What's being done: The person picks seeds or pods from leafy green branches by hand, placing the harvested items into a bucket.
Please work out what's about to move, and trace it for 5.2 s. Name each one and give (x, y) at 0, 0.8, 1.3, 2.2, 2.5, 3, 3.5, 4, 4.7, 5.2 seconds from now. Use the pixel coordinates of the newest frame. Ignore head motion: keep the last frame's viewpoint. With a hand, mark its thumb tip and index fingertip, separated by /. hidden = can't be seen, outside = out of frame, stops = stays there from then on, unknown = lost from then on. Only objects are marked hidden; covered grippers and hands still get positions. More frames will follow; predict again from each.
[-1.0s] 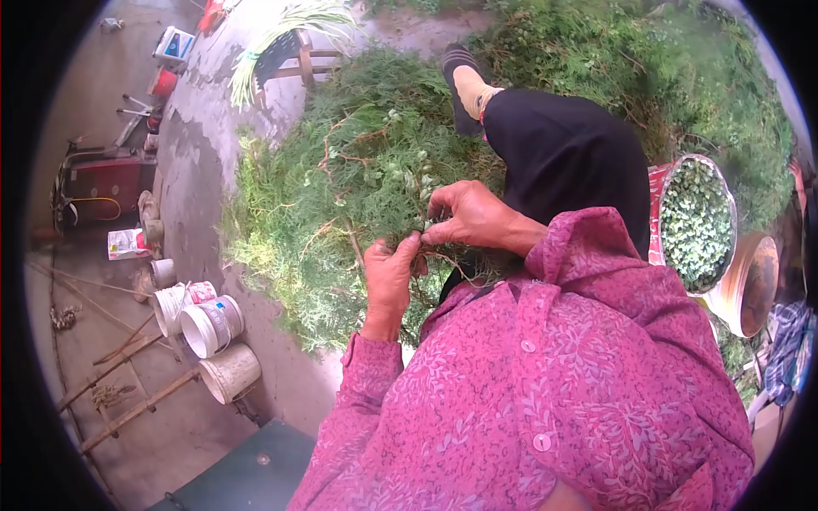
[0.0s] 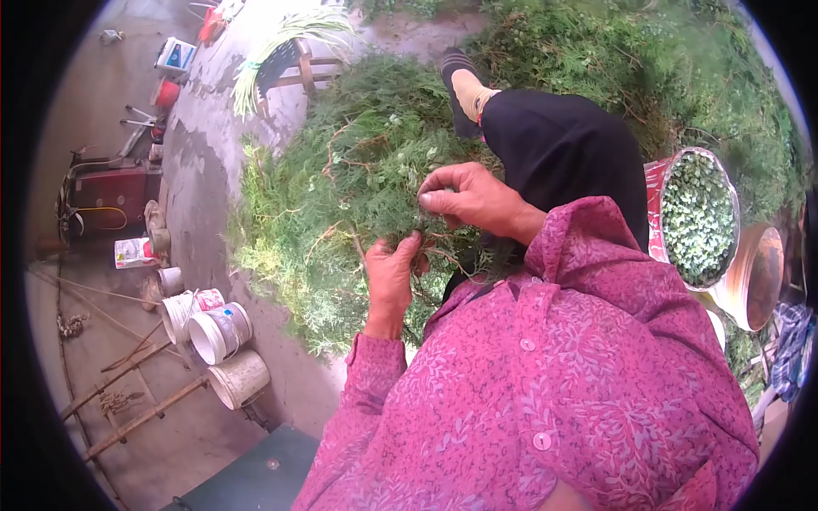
green cypress branch with seed cones: (409, 211) (404, 215) (411, 219) (424, 206) (432, 198) (422, 199) (404, 204) (404, 199) (414, 210) (417, 211)
small cluster of green seed cones: hidden hidden hidden hidden hidden hidden (413, 179) (415, 188) (430, 192) (437, 200)
left hand: (416, 233)/(415, 229) (419, 239)/(423, 236) (427, 243)/(435, 241) (429, 235)/(432, 221) (430, 226)/(436, 216) (414, 225)/(417, 218) (399, 228)/(409, 225) (388, 217)/(401, 225) (407, 232)/(406, 255) (419, 235)/(420, 250)
right hand: (429, 205)/(422, 201) (434, 208)/(431, 211) (427, 244)/(426, 227) (703, 123)/(693, 102) (737, 196)/(743, 188) (673, 154)/(660, 127) (429, 223)/(429, 173) (444, 223)/(425, 175) (437, 229)/(428, 197) (433, 222)/(440, 201)

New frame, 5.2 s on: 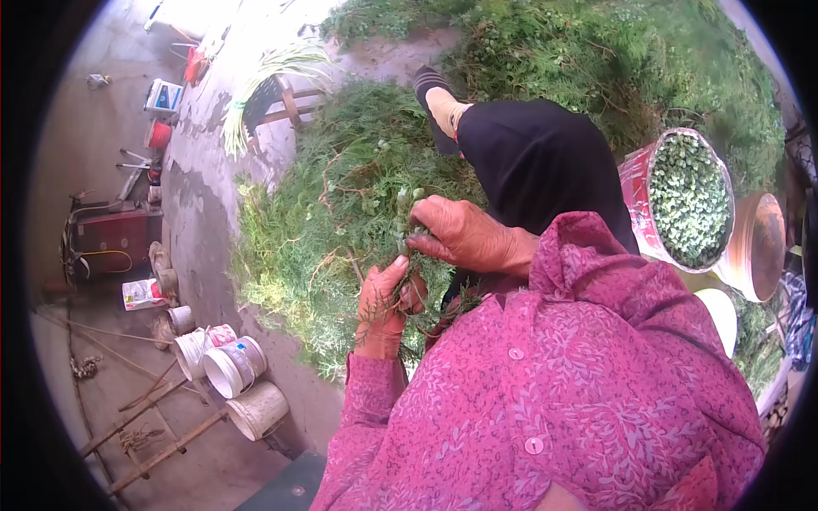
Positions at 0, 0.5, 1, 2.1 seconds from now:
green cypress branch with seed cones: (399, 235) (399, 239) (378, 238) (392, 237)
small cluster of green seed cones: (417, 222) (444, 205) (457, 206) hidden
left hand: (404, 257)/(406, 271) (390, 270)/(392, 277) (381, 263)/(386, 268) (406, 266)/(409, 258)
right hand: (416, 244)/(420, 223) (441, 177)/(431, 187) (466, 156)/(440, 184) (416, 233)/(425, 199)

